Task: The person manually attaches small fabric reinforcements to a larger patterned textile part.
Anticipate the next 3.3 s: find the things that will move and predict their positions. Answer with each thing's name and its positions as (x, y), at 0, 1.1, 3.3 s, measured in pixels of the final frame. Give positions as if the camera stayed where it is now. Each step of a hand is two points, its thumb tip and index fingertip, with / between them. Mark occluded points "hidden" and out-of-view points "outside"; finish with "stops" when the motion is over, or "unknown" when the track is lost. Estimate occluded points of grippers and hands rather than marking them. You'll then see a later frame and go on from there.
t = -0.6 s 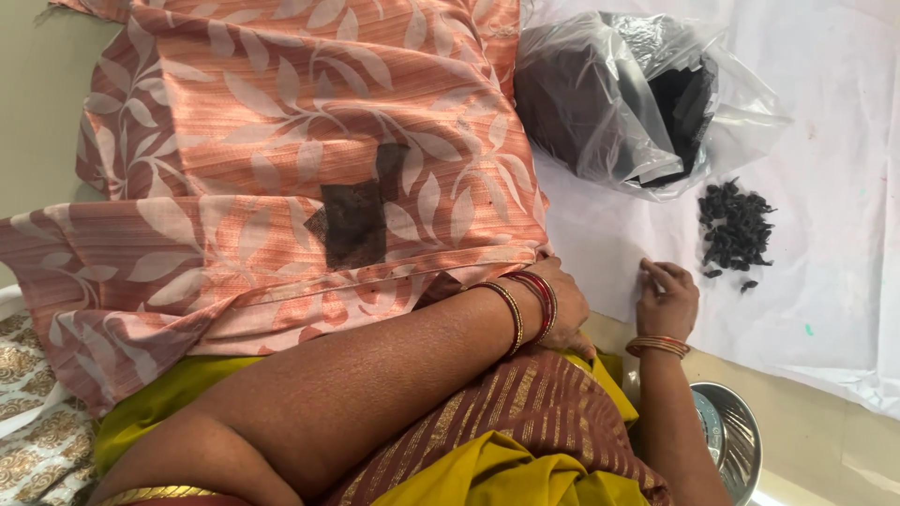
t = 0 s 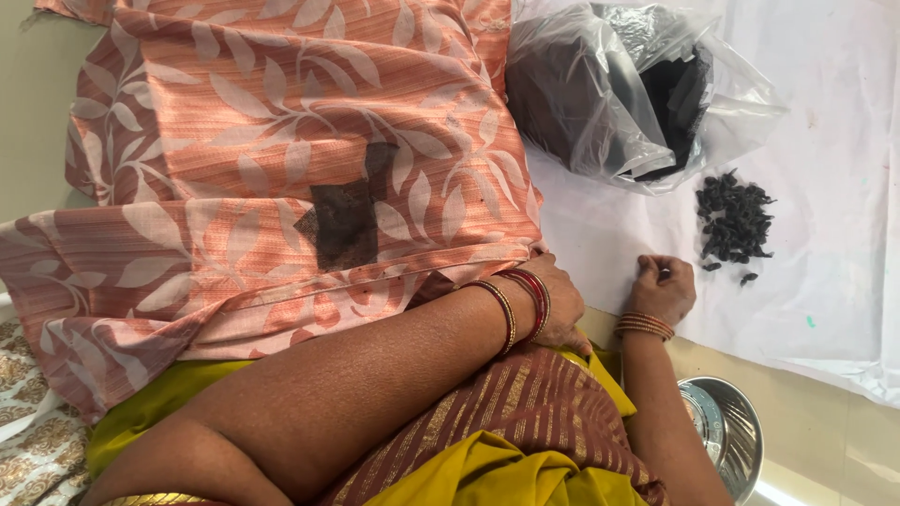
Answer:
pink leaf-patterned cloth: (300, 162) (329, 128) (445, 136)
left hand: (587, 358)/(547, 327) (590, 372)/(569, 336) (525, 377)/(500, 363)
right hand: (642, 259)/(648, 265) (633, 288)/(628, 277) unknown

